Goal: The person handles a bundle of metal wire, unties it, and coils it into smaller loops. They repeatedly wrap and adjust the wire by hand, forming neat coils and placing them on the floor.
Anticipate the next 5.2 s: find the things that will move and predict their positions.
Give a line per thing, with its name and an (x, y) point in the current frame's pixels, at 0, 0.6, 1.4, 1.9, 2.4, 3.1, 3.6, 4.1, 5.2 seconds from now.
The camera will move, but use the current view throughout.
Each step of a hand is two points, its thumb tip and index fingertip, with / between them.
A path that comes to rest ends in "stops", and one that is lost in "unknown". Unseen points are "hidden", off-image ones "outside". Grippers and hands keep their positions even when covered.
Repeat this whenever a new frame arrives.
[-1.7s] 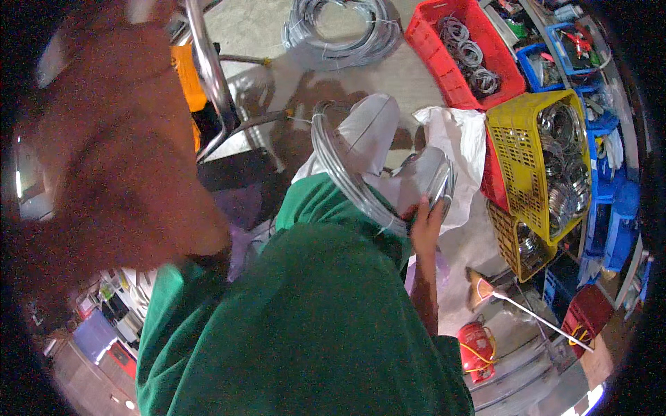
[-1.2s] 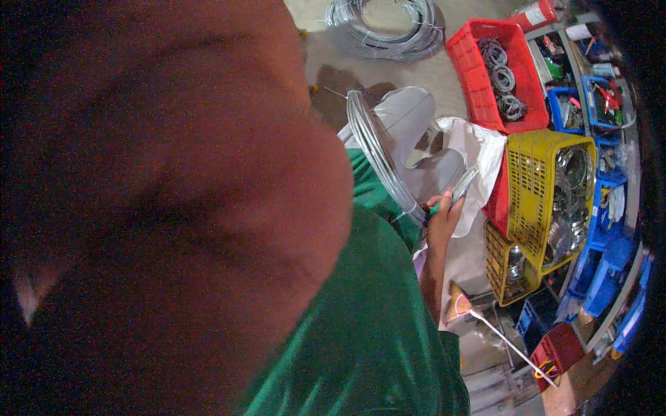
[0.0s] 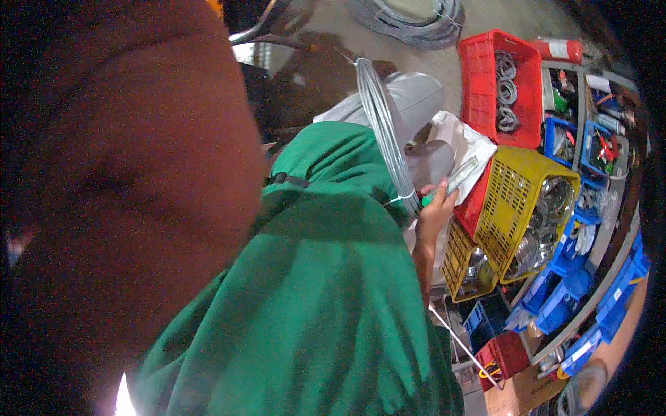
coil of silver metal wire: (385, 135) (399, 175) (415, 182) (415, 187) (416, 194) (418, 200) (418, 201) (427, 220) (409, 156)
green-handled utility knife: (451, 181) (454, 174) (471, 198) (470, 189) (466, 185) (463, 186) (461, 186) (456, 185) (418, 205)
right hand: (446, 182)/(440, 178) (441, 180)/(448, 180) (453, 201)/(452, 198) (448, 193)/(445, 190) (447, 189)/(444, 188) (446, 191)/(443, 188) (445, 191)/(442, 188) (444, 190)/(442, 187) (409, 208)/(422, 208)

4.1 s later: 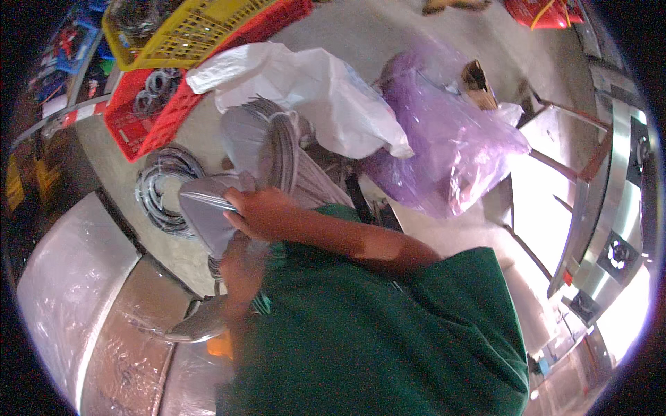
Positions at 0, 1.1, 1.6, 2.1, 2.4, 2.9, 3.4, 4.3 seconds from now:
coil of silver metal wire: (283, 156) (243, 232) (232, 204) (218, 192) (213, 186) (206, 193) (208, 195) (213, 214)
green-handled utility knife: (215, 201) (268, 202) (254, 177) (240, 161) hidden hidden hidden (227, 194)
left hand: (266, 250)/(248, 232) (256, 322)/(256, 315) outside/(184, 404) outside outside (316, 318)/(317, 298) (369, 249)/(371, 231) (385, 234)/(390, 217)
right hand: (228, 217)/(233, 199) (275, 215)/(270, 191) (264, 191)/(262, 174) (253, 171)/(252, 160) (244, 162)/(242, 151) (247, 168)/(243, 156) (247, 176)/(245, 160) (247, 205)/(239, 188)

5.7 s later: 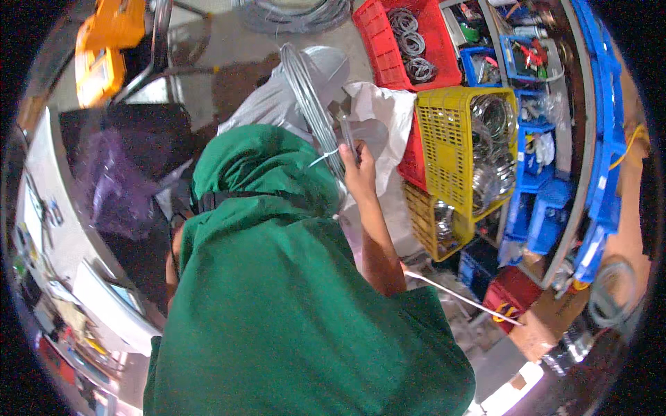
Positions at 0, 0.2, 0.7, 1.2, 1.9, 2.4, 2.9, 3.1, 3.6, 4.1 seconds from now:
coil of silver metal wire: (312, 109) (309, 105) (322, 140) (317, 132) (311, 141) (309, 141) stops
green-handled utility knife: (348, 135) (345, 131) (362, 117) (349, 164) (331, 170) (324, 176) (324, 177) (323, 179) (325, 170) (321, 172)
left hand: (184, 213)/(190, 212) (146, 164)/(153, 158) (313, 144)/(322, 108) (312, 146)/(317, 109) (308, 150)/(308, 115) (305, 152)/(309, 119) (301, 153)/(307, 122) (301, 153)/(307, 121) stops
right hand: (340, 147)/(344, 144) (340, 140)/(342, 141) (352, 132)/(346, 132) (348, 180)/(355, 174) (331, 183)/(341, 173) (326, 194)/(335, 185) (328, 196)/(338, 183) (325, 199)/(336, 188) (325, 184)/(335, 180) (321, 185)/(336, 191)

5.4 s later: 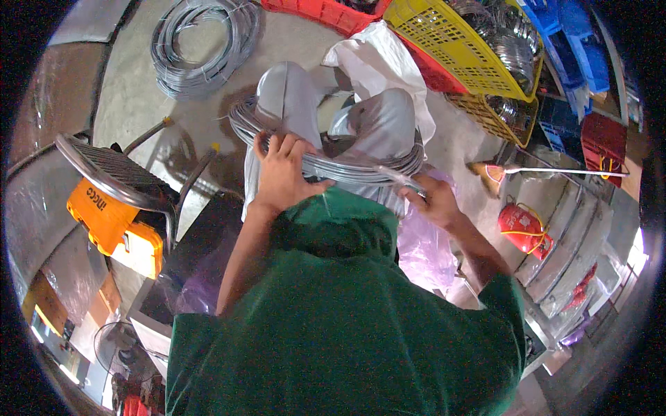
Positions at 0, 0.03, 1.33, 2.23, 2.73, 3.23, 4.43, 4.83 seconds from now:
coil of silver metal wire: (331, 168) (331, 163) (313, 158) (316, 159) (298, 141) (292, 132) (295, 130) (293, 125)
green-handled utility knife: (401, 179) (404, 170) (355, 124) (399, 133) (321, 158) (307, 154) (314, 150) (308, 149)
left hand: (327, 180)/(312, 150) (328, 179)/(312, 148) (233, 87)/(253, 82) (300, 130)/(311, 134) (269, 123)/(310, 129) (273, 125)/(308, 131) (266, 126)/(296, 123) (274, 125)/(302, 125)
right hand: (402, 190)/(414, 185) (402, 184)/(414, 181) (362, 138)/(360, 143) (403, 161)/(398, 162) (335, 183)/(332, 152) (324, 175)/(317, 145) (329, 177)/(324, 146) (324, 172)/(317, 141)

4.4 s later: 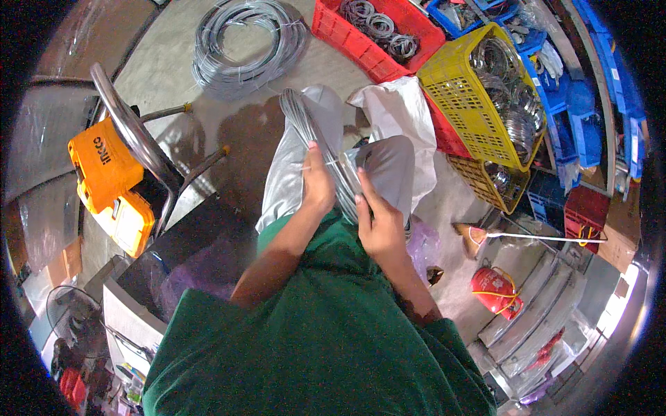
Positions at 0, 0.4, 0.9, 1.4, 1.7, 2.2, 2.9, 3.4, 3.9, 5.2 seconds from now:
coil of silver metal wire: (328, 156) (325, 151) (320, 144) (325, 151) (330, 158) (331, 155) (326, 149) (326, 150) (331, 160) (336, 165)
green-handled utility knife: (351, 177) (345, 175) (343, 181) (348, 188) (360, 193) (352, 184) (346, 185) (350, 190) (361, 202) (365, 171)
left hand: (304, 144)/(328, 150) (309, 145)/(331, 153) (311, 144)/(334, 154) (312, 146)/(336, 159) (311, 145)/(336, 152) (316, 145)/(338, 154) (316, 145)/(340, 158) (315, 147)/(337, 158) (314, 144)/(337, 155) (259, 182)/(270, 174)
right hand: (358, 204)/(361, 175) (353, 198)/(354, 170) (354, 207)/(354, 175) (362, 219)/(360, 189) (366, 216)/(370, 187) (358, 205)/(359, 174) (356, 206)/(357, 176) (361, 214)/(358, 181) (368, 220)/(374, 194) (365, 170)/(354, 168)

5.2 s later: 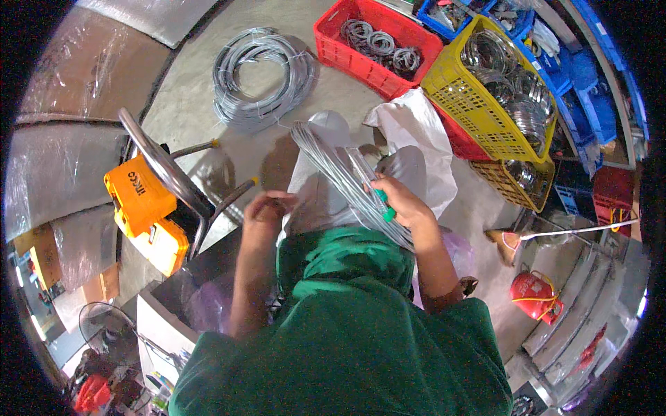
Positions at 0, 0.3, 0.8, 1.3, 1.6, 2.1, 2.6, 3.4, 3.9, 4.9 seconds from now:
coil of silver metal wire: (343, 182) (344, 182) (352, 198) (356, 208) (334, 195) (331, 183) (331, 180) (333, 184) stops
green-handled utility knife: (371, 184) (371, 184) (413, 239) (439, 256) (428, 246) (351, 196) (352, 190) (347, 194) (349, 199) (337, 139)
left hand: (273, 202)/(284, 195) (280, 225)/(269, 188) (285, 140)/(300, 150) (313, 142)/(319, 139) (315, 153)/(316, 140) (317, 151)/(326, 153) (311, 148)/(327, 156) (322, 155)/(327, 161) (325, 160)/(331, 163) (371, 214)/(374, 208)
right hand: (370, 183)/(362, 183) (369, 186)/(357, 186) (415, 243)/(402, 225) (440, 263)/(431, 254) (432, 246)/(429, 241) (366, 216)/(363, 189) (366, 210)/(361, 187) (364, 216)/(353, 188) (372, 224)/(358, 198) (344, 132)/(333, 140)

